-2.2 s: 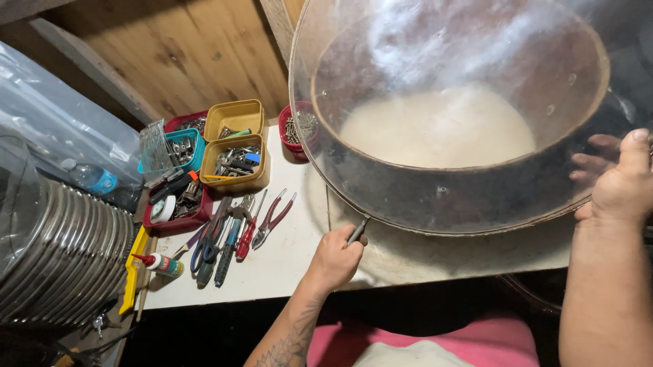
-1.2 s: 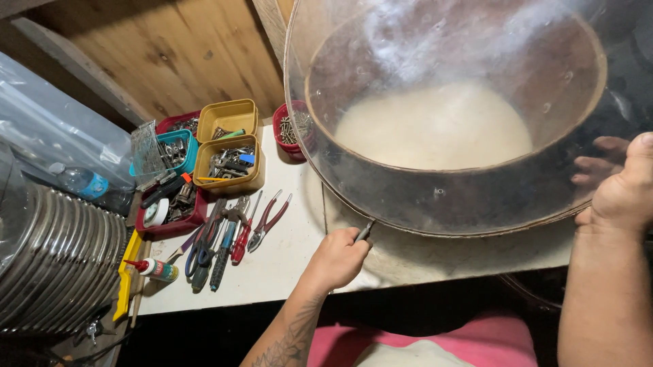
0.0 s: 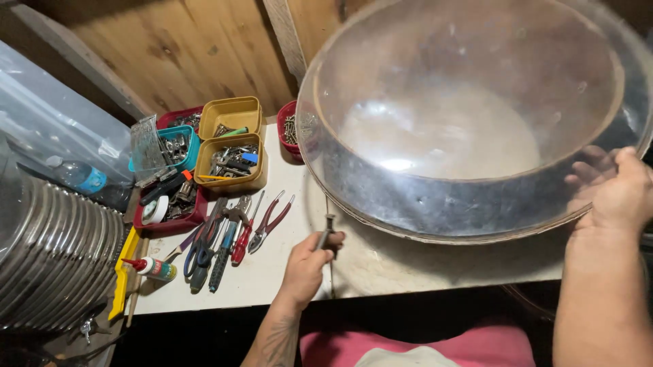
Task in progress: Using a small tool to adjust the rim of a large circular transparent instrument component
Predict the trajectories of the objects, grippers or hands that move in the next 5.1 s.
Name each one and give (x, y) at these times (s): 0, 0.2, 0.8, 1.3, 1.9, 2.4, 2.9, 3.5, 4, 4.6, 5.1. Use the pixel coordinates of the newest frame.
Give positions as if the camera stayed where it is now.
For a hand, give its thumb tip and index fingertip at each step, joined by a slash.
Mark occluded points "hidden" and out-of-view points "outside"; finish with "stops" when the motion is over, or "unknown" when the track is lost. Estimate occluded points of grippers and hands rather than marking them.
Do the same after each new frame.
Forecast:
large round transparent drumhead: (473, 110) (468, 115) (456, 116) (456, 116) (456, 116) (456, 116) (456, 116) (456, 116) (456, 116) (451, 119) (450, 119)
small dark metal pincers: (324, 236) (307, 233) (314, 237) stops
left hand: (329, 255)/(341, 237) (313, 243)/(318, 236) (318, 245)/(311, 238) (320, 246)/(312, 237) (320, 245)/(313, 235) (314, 247)/(308, 237) stops
right hand: (622, 151)/(611, 153) (627, 152)/(605, 154) (556, 222)/(569, 212) (542, 220)/(553, 214) (546, 230)/(547, 226) (541, 226)/(540, 222) (541, 226)/(543, 221) (543, 226)/(544, 222) (545, 225)/(541, 221) (551, 206)/(534, 219) (551, 211)/(536, 219)

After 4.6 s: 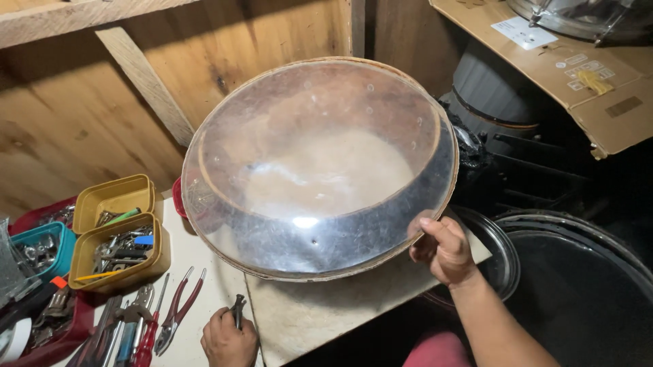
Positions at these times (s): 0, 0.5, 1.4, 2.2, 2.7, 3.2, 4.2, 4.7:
large round transparent drumhead: (320, 168) (319, 168) (318, 168) (319, 168) (320, 167) (330, 164) (350, 133) (348, 135)
small dark metal pincers: (239, 311) (239, 310) (238, 310) (240, 311) (237, 309) (252, 307) (278, 287) (276, 280)
left hand: (242, 321)/(233, 313) (243, 321)/(234, 314) (244, 322)/(234, 313) (244, 321)/(235, 314) (243, 318)/(235, 312) (261, 311)/(262, 304) (276, 302)/(287, 301) (277, 293)/(273, 308)
right hand: (424, 219)/(416, 233) (425, 223)/(416, 233) (428, 227)/(416, 222) (427, 229)/(419, 220) (430, 225)/(419, 219) (440, 176)/(432, 182) (457, 179)/(454, 184) (460, 179)/(458, 185)

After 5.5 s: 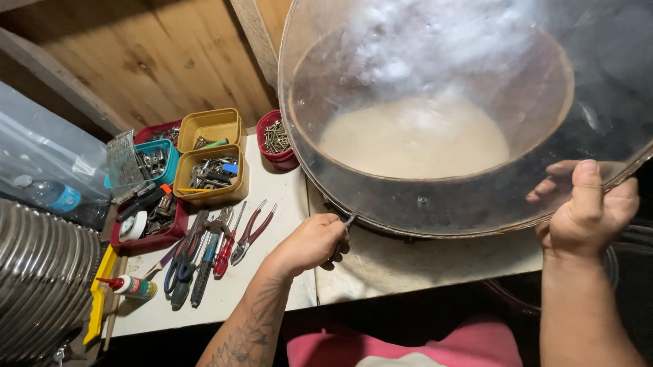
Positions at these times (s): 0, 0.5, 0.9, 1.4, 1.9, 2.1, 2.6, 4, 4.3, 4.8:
small dark metal pincers: (348, 223) (345, 232) (345, 241) (350, 238) (350, 237) (351, 236) (345, 238) (351, 246) (352, 243) (355, 237)
left hand: (340, 232)/(343, 243) (340, 241)/(345, 251) (341, 256)/(355, 257) (356, 251)/(340, 262) (353, 254)/(340, 261) (352, 253)/(345, 262) (347, 253)/(338, 262) (345, 266)/(363, 256) (348, 259)/(363, 254) (354, 251)/(341, 257)
right hand: (587, 165)/(576, 171) (579, 167)/(576, 170) (581, 171)/(579, 174) (582, 173)/(578, 178) (582, 174)/(579, 179) (581, 175)/(578, 173) (579, 174)/(575, 178) (577, 177)/(574, 181) stops

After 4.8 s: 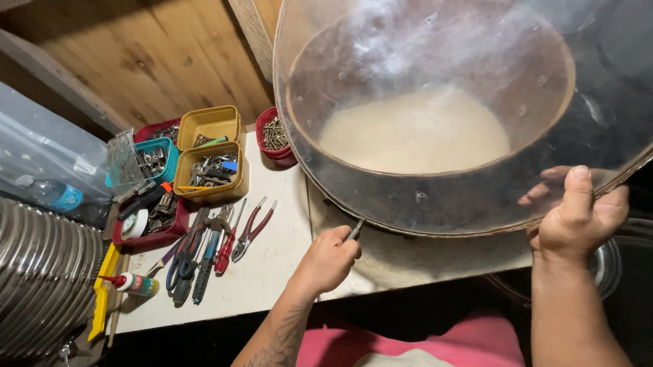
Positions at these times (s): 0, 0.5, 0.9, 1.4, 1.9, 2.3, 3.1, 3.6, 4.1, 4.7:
left hand: (353, 246)/(340, 252) (347, 257)/(357, 255) (345, 261)/(361, 252) (355, 254)/(369, 255) (359, 253)/(354, 259) (346, 256)/(362, 246) (353, 248)/(366, 246) (353, 257)/(364, 251) (350, 257)/(366, 243) (354, 253)/(369, 249)
right hand: (582, 171)/(579, 175) (571, 169)/(570, 172) (576, 169)/(571, 173) (577, 173)/(576, 176) (574, 177)/(574, 181) (564, 179)/(563, 183) (567, 181)/(567, 186) (561, 182)/(555, 188) stops

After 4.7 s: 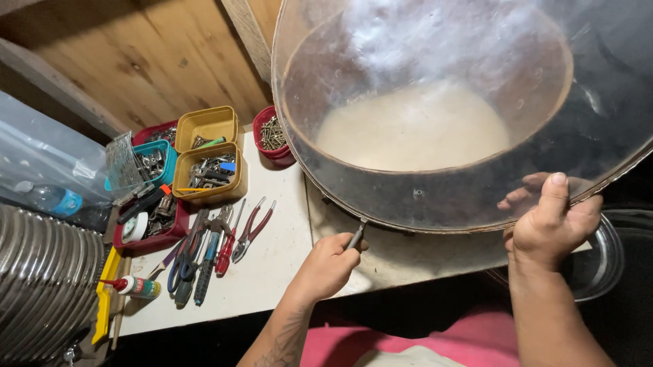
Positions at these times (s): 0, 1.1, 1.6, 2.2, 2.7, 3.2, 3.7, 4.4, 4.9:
right hand: (559, 178)/(554, 186) (554, 180)/(549, 186) (553, 183)/(548, 189) (553, 188)/(548, 194) (551, 186)/(548, 192) (550, 187)/(550, 194) (548, 191)/(546, 197) (546, 190)/(539, 197) (541, 193)/(540, 201)

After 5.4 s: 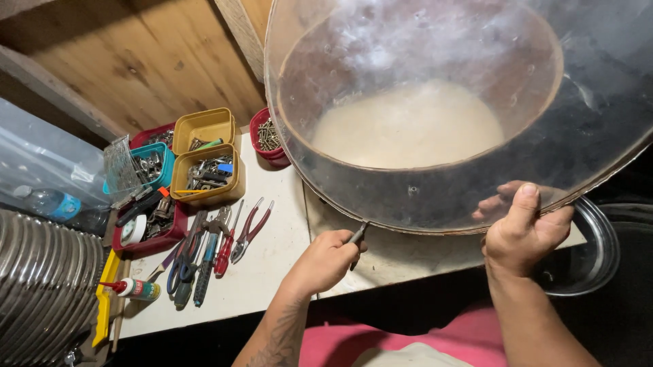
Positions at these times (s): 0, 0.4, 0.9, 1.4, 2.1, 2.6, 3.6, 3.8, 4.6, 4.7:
small dark metal pincers: (358, 236) (358, 236) (358, 234) (359, 234) (332, 228) (341, 233) (343, 229) (342, 234) (329, 229) (327, 227)
left hand: (363, 245)/(350, 261) (361, 247)/(353, 256) (357, 246)/(358, 258) (360, 248)/(350, 256) (331, 242)/(322, 248) (334, 252)/(351, 244) (340, 242)/(330, 246) (339, 249)/(344, 252) (327, 247)/(343, 234) (323, 245)/(340, 234)
right hand: (531, 187)/(530, 193) (532, 187)/(529, 191) (532, 188)/(531, 192) (533, 185)/(529, 190) (600, 146)/(580, 152) (636, 148)/(591, 157) (640, 150)/(591, 161) (631, 144)/(609, 152) (631, 153)/(611, 156) (632, 153)/(610, 156)

